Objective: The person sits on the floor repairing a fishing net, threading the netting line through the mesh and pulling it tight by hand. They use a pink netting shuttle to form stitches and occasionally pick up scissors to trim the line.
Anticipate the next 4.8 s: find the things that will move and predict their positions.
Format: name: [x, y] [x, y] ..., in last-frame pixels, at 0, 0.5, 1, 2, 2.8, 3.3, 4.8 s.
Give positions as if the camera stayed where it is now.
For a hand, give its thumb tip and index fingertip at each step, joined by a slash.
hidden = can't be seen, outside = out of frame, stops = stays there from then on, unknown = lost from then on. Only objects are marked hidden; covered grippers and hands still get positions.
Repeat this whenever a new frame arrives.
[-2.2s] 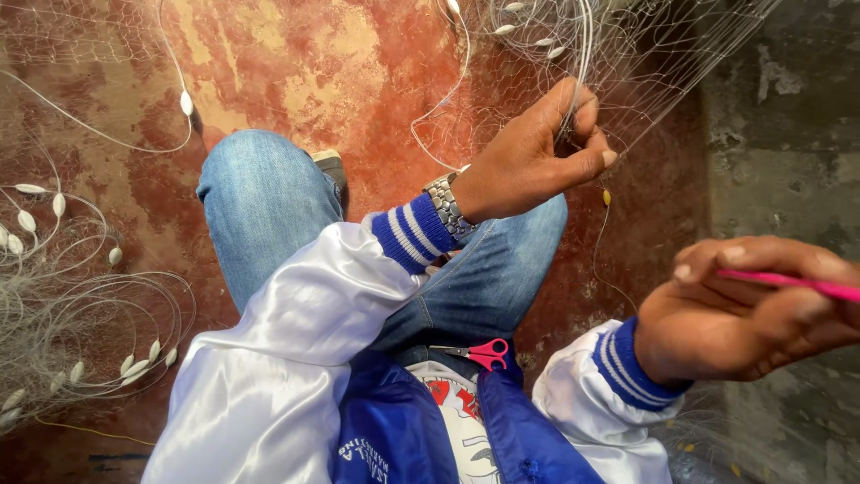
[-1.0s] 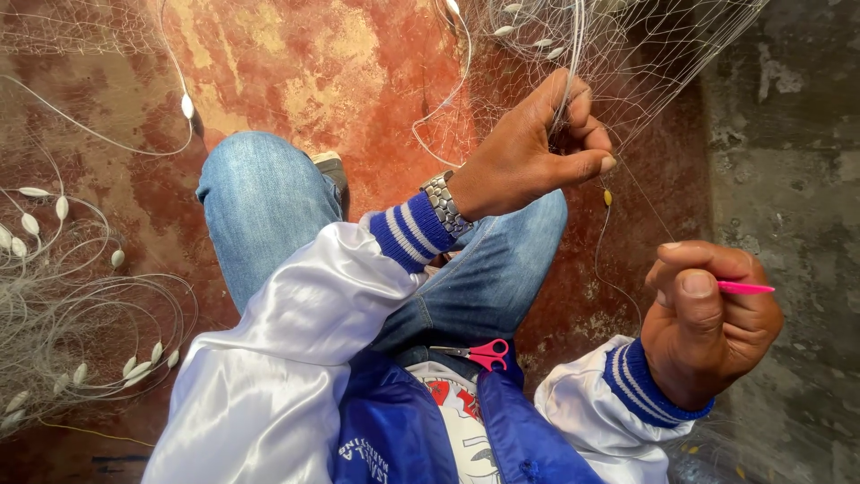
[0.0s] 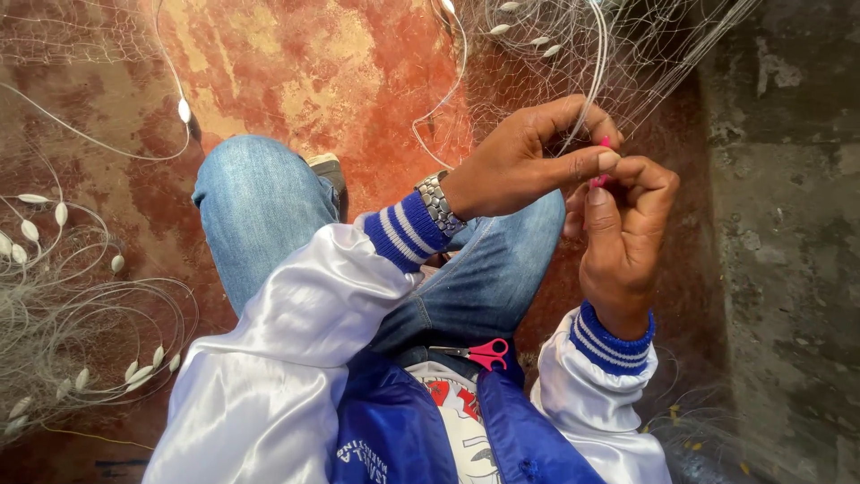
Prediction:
pink netting shuttle: [602, 164] [523, 238] [495, 91] hidden [607, 185] [628, 164] [658, 179]
pink-handled scissors: [476, 354] [476, 354] [479, 303] [485, 227] [564, 235] [571, 240] [590, 259]
fishing net with floats: [625, 60] [613, 75] [617, 71] [660, 101] [623, 83] [612, 77] [627, 76]
left hand: [610, 157]/[612, 149] [609, 152]/[597, 149] [608, 135]/[597, 132] [624, 195]/[617, 187] [569, 149]/[600, 142] [614, 156]/[621, 140] [622, 172]/[602, 141]
right hand: [601, 193]/[621, 172] [499, 317]/[499, 320] [448, 354]/[452, 347] [539, 183]/[531, 187] [623, 181]/[605, 174] [635, 185]/[612, 169] [621, 226]/[594, 222]

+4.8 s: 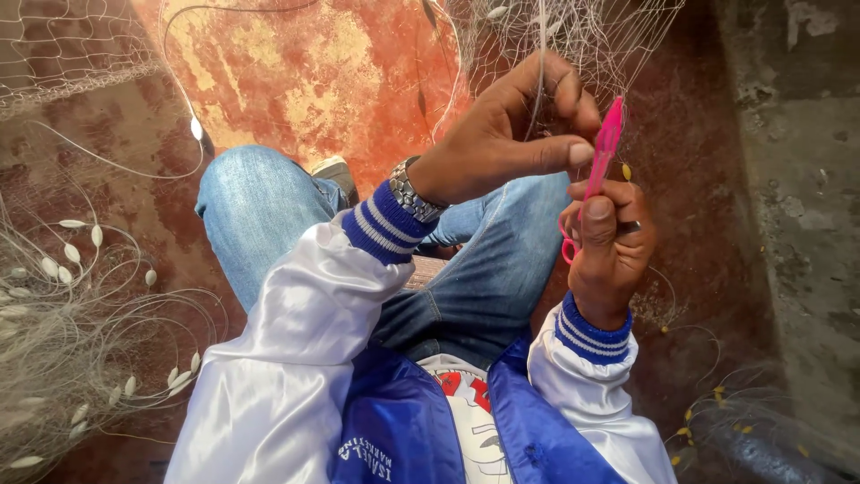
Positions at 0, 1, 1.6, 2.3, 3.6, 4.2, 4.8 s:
pink netting shuttle: [603, 151] [560, 172] [552, 175] [548, 171] [535, 176] [530, 185] [530, 185]
pink-handled scissors: [574, 239] [674, 176] [664, 180] [658, 184] [659, 189] [652, 184] [654, 179]
fishing net with floats: [578, 47] [592, 56] [588, 60] [584, 61] stops
left hand: [585, 147]/[562, 117] [581, 164]/[563, 137] [578, 169]/[561, 141] [580, 166]/[562, 136] [577, 171]/[593, 146] [573, 179]/[600, 150] [573, 178]/[594, 151]
right hand: [601, 203]/[579, 201] [649, 154]/[652, 148] [634, 150]/[634, 136] [628, 147]/[630, 136] [616, 167]/[649, 154] [612, 158]/[636, 149] [621, 155]/[635, 144]

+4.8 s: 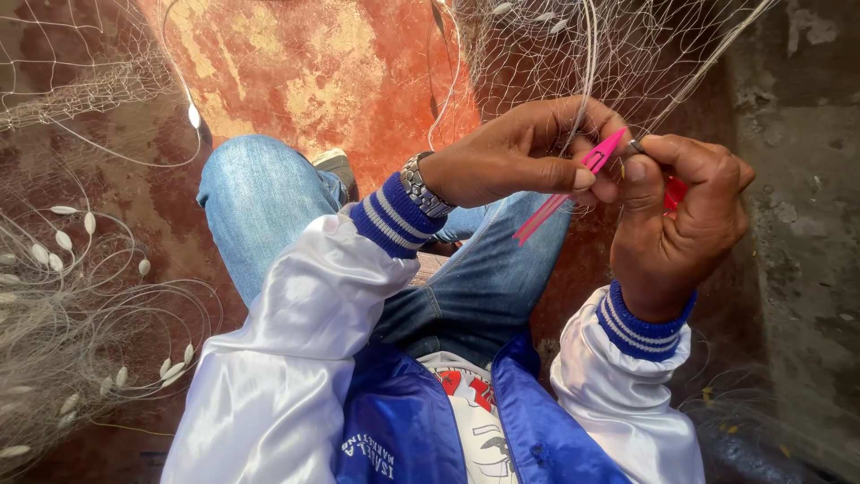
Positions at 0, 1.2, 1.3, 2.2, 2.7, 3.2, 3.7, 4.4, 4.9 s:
pink netting shuttle: [571, 186] [386, 133] [412, 147] [581, 224] [623, 307] [640, 389] [687, 449] [668, 459] [636, 314]
pink-handled scissors: [665, 181] [474, 324] stops
fishing net with floats: [611, 65] outside outside outside [820, 72] outside outside [777, 210] [635, 93]
left hand: [596, 179]/[617, 151] [384, 109]/[360, 65] [409, 123]/[382, 98] [509, 156]/[521, 150] [578, 196]/[602, 198] [572, 220]/[572, 196] [552, 173]/[543, 155] [590, 181]/[593, 171] [543, 180]/[550, 175]
right hand: [644, 157]/[657, 146] [453, 339]/[456, 335] [453, 341]/[457, 337] [589, 254]/[582, 219] [596, 296]/[594, 309] [621, 380]/[603, 383] [667, 453]/[641, 439] [654, 470]/[630, 441] [648, 302]/[643, 281]

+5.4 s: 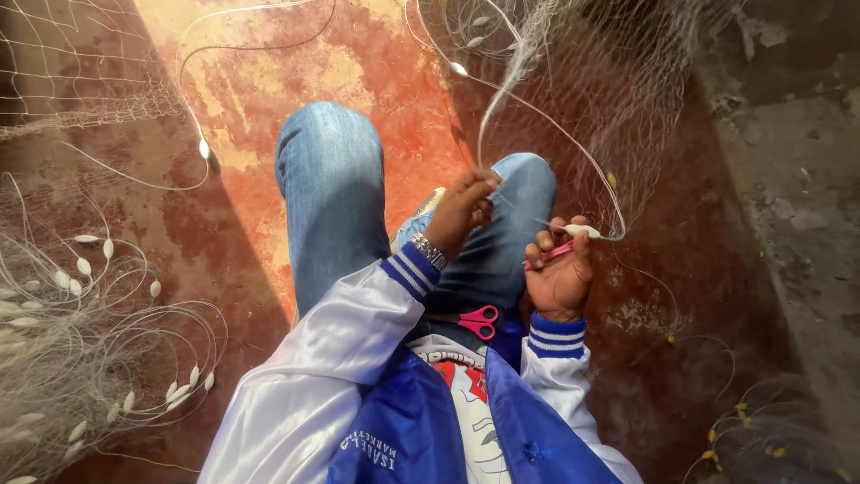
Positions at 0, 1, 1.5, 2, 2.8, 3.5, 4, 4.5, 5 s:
pink netting shuttle: [551, 254] [539, 249] [543, 248] [553, 249] [545, 258] [592, 270] [590, 281] [580, 292] [576, 290]
fishing net with floats: [598, 81] [572, 109] [579, 109] [583, 101] outside outside outside outside outside
left hand: [494, 187]/[496, 183] [437, 155]/[445, 152] [435, 159]/[438, 158] [423, 153]/[428, 152] outside outside outside outside outside
right hand: [585, 234]/[576, 219] [573, 223]/[558, 222] [577, 227]/[561, 223] [563, 238]/[555, 243] [518, 266]/[520, 263] [608, 270]/[608, 276] [610, 285]/[604, 293] [602, 295]/[590, 302] [595, 294]/[586, 298]

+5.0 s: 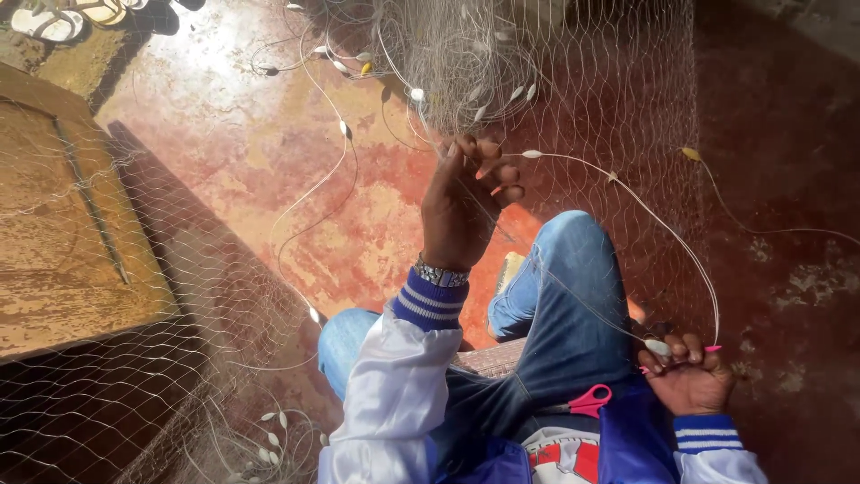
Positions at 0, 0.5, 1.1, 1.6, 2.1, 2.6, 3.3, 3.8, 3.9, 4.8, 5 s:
pink netting shuttle: [680, 358] [678, 338] [566, 388] [568, 410] hidden hidden [597, 251] [598, 254] stops
pink-handled scissors: [580, 403] [580, 403] hidden hidden [595, 369] [588, 253] [564, 234] stops
fishing net with floats: [531, 87] [533, 91] [503, 92] [496, 97] [485, 104] [501, 107] [510, 107] stops
left hand: [457, 147]/[473, 155] [498, 175]/[489, 166] [494, 178]/[469, 162] [498, 176]/[477, 162] [500, 183]/[477, 169] [496, 186]/[471, 173] [507, 198]/[482, 184] stops
right hand: [703, 359]/[697, 362] [690, 327]/[674, 317] [559, 395]/[552, 385] [566, 412]/[562, 402] [583, 377]/[574, 364] [574, 244]/[573, 230] [559, 226]/[567, 216] stops

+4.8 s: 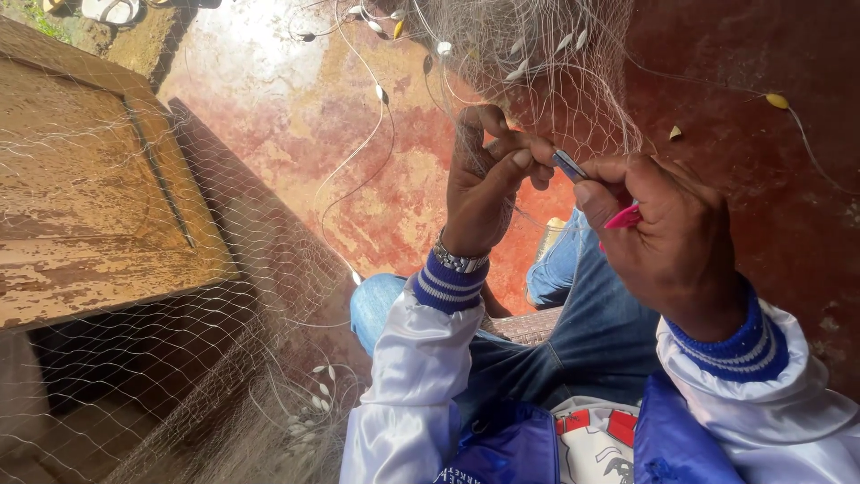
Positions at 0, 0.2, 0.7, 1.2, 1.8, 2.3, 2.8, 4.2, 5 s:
pink netting shuttle: [623, 216] [624, 222] [623, 215] [621, 215] [621, 218] [620, 218] [640, 209] [634, 246] [595, 382]
pink-handled scissors: [591, 192] [593, 197] [594, 194] [592, 192] [593, 194] [592, 194] [609, 187] [601, 232] hidden
fishing net with floats: [531, 60] [533, 61] [534, 60] [532, 61] [534, 62] [533, 62] [532, 62] [530, 55] [496, 72]
left hand: [525, 154]/[501, 140] [525, 155]/[499, 139] [532, 156]/[502, 136] [534, 158]/[506, 140] [537, 159]/[508, 142] [536, 159]/[506, 141] [532, 153]/[503, 133] [508, 139]/[478, 124] [409, 164]/[383, 153]
right hand: [585, 187]/[586, 176] [582, 189]/[587, 179] [582, 191]/[593, 180] [581, 185]/[589, 173] [585, 186]/[588, 174] [584, 191]/[584, 177] [602, 176]/[605, 171] [587, 229]/[581, 212] [581, 376]/[587, 375]

